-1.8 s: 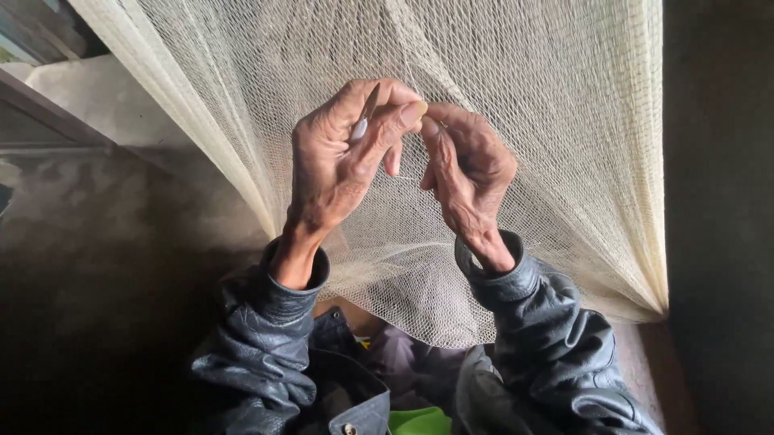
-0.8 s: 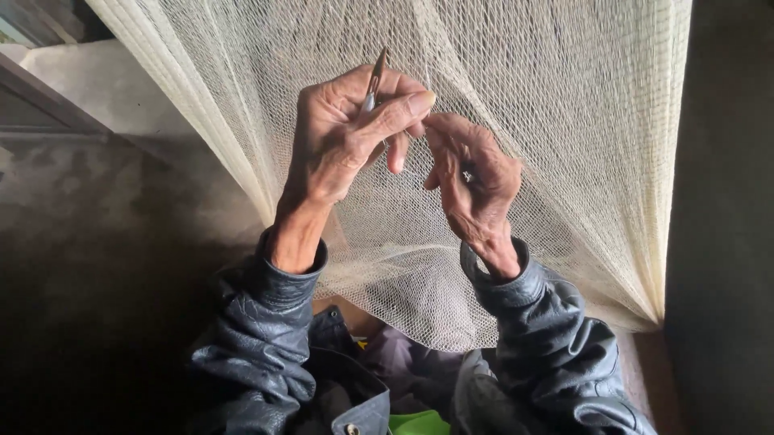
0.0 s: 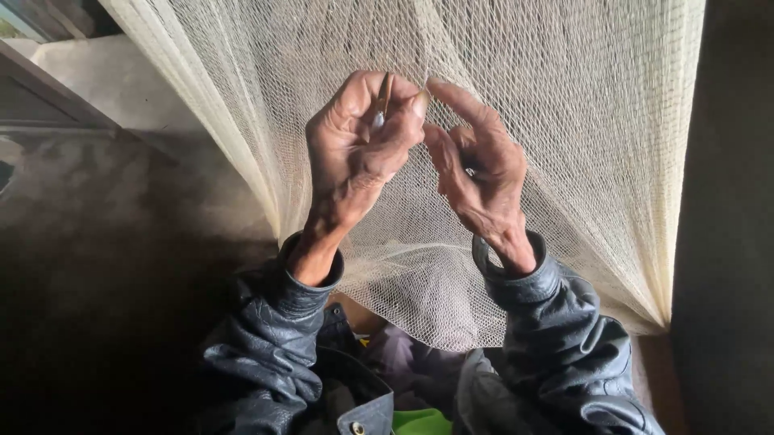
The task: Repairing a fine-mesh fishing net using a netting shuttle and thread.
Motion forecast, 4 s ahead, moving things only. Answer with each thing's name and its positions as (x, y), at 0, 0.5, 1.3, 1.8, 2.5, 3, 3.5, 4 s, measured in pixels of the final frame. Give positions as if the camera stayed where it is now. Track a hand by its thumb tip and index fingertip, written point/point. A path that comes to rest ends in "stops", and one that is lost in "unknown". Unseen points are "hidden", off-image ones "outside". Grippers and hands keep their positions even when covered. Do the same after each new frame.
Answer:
netting shuttle wound with white thread: (380, 114) (376, 119) (380, 142) (389, 151) (392, 153) stops
left hand: (412, 123)/(412, 109) (415, 131)/(410, 106) (376, 116)/(421, 123) (423, 124)/(418, 123) (417, 123)/(424, 125) (415, 123)/(427, 124) (426, 126)/(425, 122) (422, 122)/(422, 114)
right hand: (433, 145)/(443, 92) (445, 125)/(431, 90) (464, 121)/(436, 101) (457, 118)/(428, 96) (462, 125)/(443, 99) (454, 136)/(438, 100) (462, 136)/(446, 106) (454, 130)/(435, 101)

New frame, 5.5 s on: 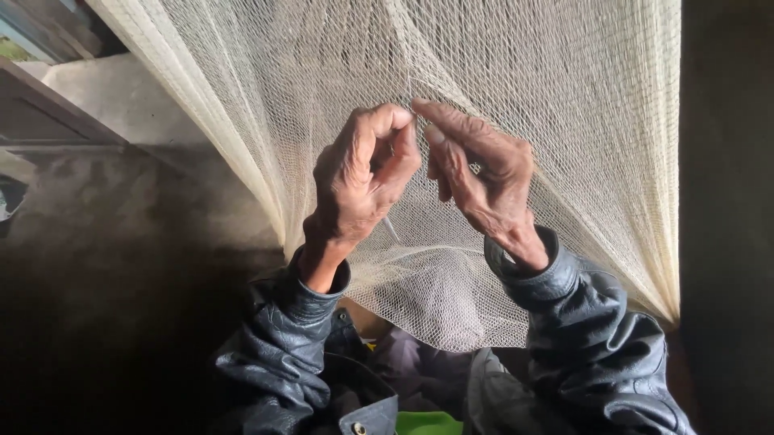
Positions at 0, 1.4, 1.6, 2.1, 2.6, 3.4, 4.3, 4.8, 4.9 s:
netting shuttle wound with white thread: (389, 227) (383, 222) (395, 229) (416, 242) (375, 214) (398, 104) (396, 123) (398, 128) (399, 129)
thin white mending thread: (412, 114) (427, 158) (431, 166) (461, 168) (475, 149) (472, 96) (459, 133) stops
cream fine-mesh fishing net: (428, 150) (427, 146) (432, 144) (433, 137) (446, 142) (450, 145) stops
left hand: (406, 132)/(407, 134) (392, 135)/(385, 121) (393, 146)/(389, 136) (424, 208)/(426, 185) (398, 174)/(406, 166) (448, 81)/(428, 102) (445, 96)/(447, 96) stops
right hand: (442, 144)/(425, 118) (435, 103)/(428, 106) (440, 107)/(430, 107) (469, 102)/(460, 101) (494, 93)/(482, 85) (487, 102)/(476, 103) (488, 109)/(471, 107) (485, 115)/(472, 107) (483, 116)/(473, 109)

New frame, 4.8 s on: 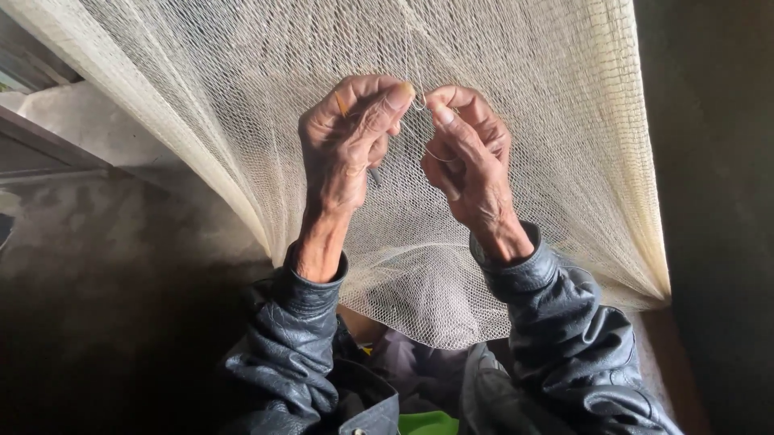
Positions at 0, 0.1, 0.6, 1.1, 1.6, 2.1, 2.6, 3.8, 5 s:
netting shuttle wound with white thread: (356, 135) (356, 136) (355, 136) (357, 137) (357, 138) (359, 121) (389, 57) (382, 78) (377, 165)
thin white mending thread: (421, 138) (421, 138) (415, 138) (415, 141) (416, 121) (414, 98) (415, 90) (416, 98) (418, 110)
left hand: (393, 102)/(398, 99) (393, 102)/(399, 100) (394, 105)/(399, 106) (392, 105)/(397, 104) (396, 106)/(398, 103) (402, 71)/(395, 48) (414, 12)/outside (389, 28)/(394, 15) (415, 129)/(406, 128)
right hand: (441, 115)/(428, 107) (438, 117)/(429, 110) (430, 113)/(418, 111) (432, 116)/(419, 110) (431, 116)/(420, 110) (434, 115)/(424, 110) (424, 120)/(419, 117) (428, 132)/(425, 131) (425, 140)/(414, 131)

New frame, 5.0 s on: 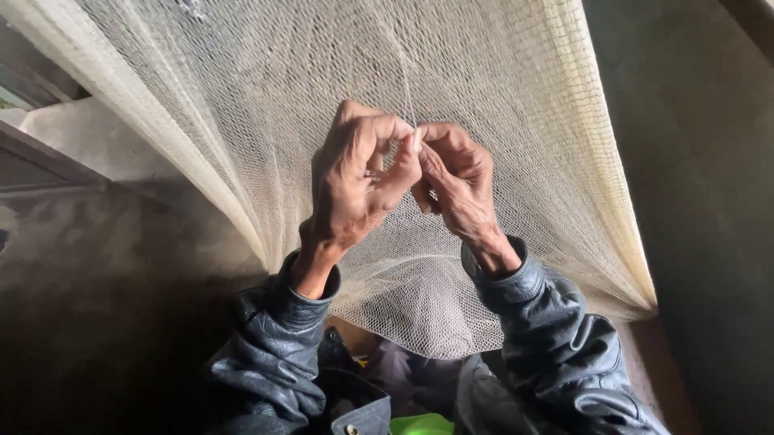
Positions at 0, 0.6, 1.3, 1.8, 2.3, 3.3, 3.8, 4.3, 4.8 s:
netting shuttle wound with white thread: (376, 174) (341, 157) (341, 154) (346, 147) (350, 121) (356, 148) (354, 146) (351, 148) (335, 126)
thin white mending thread: (414, 123) (396, 110) (393, 94) (393, 107) (399, 124) (409, 68) (421, 58) (415, 64) (408, 73)
left hand: (412, 141)/(403, 140) (389, 134)/(382, 133) (380, 124)/(378, 113) (393, 109)/(382, 100) (397, 92)/(404, 85) (386, 97)/(399, 97) (387, 98)/(397, 96) (380, 99)/(395, 99) (393, 101)/(398, 89)
right hand: (421, 152)/(411, 143) (397, 152)/(402, 112) (385, 160)/(399, 103) (391, 153)/(402, 95) (404, 156)/(398, 131) (476, 57)/(474, 60) (450, 15)/(452, 0) (471, 33)/(472, 42) (453, 91)/(450, 83)

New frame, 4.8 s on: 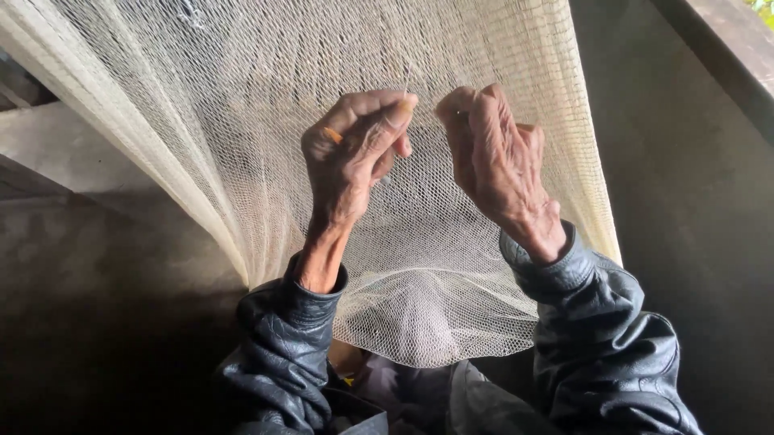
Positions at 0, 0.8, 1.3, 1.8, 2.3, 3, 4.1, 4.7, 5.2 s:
netting shuttle wound with white thread: (340, 141) (358, 157) (317, 162) (309, 158) (318, 154) (326, 154) (321, 162) (322, 173) (322, 186)
thin white mending thread: (411, 92) (424, 101) (383, 106) (384, 109) (391, 113) (393, 112) (392, 119) (389, 114) (387, 122)
cream fine-mesh fishing net: (399, 164) (400, 166) (380, 166) (379, 167) (391, 166) (400, 168) stops
left hand: (397, 118)/(402, 107) (401, 129)/(402, 105) (362, 126)/(367, 116) (364, 127)/(379, 127) (374, 131)/(386, 136) (381, 131)/(387, 132) (372, 136)/(381, 136) (376, 140)/(383, 133) (384, 150)/(374, 120)
right hand: (452, 110)/(451, 103) (441, 112)/(495, 82) (403, 119)/(384, 109) (409, 129)/(384, 99) (420, 133)/(397, 109) (406, 116)/(395, 122) (409, 128)/(401, 110) (403, 111)/(401, 116) (407, 104)/(405, 109)

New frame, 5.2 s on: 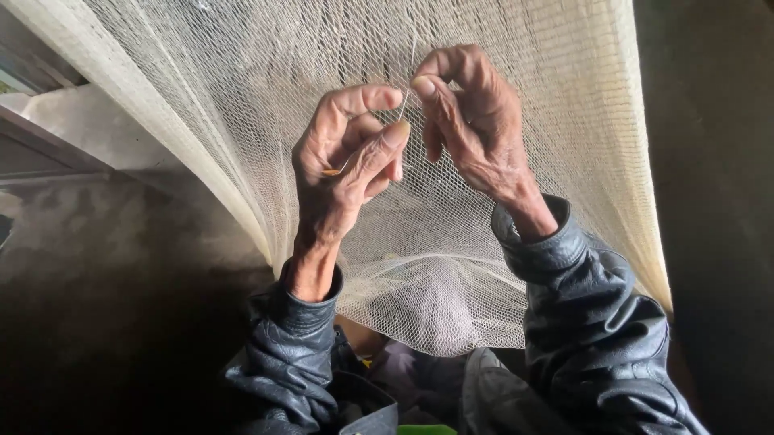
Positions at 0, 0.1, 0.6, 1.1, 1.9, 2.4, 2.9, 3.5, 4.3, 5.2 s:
netting shuttle wound with white thread: (335, 172) (330, 177) (306, 215) (319, 225) (347, 233) (356, 234) hidden hidden (355, 341) (372, 394)
thin white mending thread: (404, 104) (405, 102) (399, 115) (400, 118) (422, 137) (428, 141) (432, 149) (429, 150) (397, 157) (395, 187)
cream fine-mesh fishing net: (416, 155) (416, 154) (412, 154) (411, 156) (412, 155) (408, 157) (404, 156) (388, 188) (393, 172) (383, 158)
left hand: (400, 134)/(391, 102) (394, 138)/(388, 112) (375, 170)/(368, 138) (383, 187)/(375, 134) (406, 222)/(413, 205) (398, 231)/(407, 198) (379, 271)/(414, 202) (395, 249)/(409, 198) (343, 275)/(371, 272) (371, 335)/(391, 349)
right hand: (425, 85)/(424, 89) (428, 85)/(426, 89) (441, 77)/(435, 84) (438, 81)/(433, 84) (442, 79)/(437, 82) (443, 72)/(437, 77) (455, 70)/(488, 55) (427, 188)/(426, 173) (369, 202)/(395, 173) (401, 146)/(429, 131)

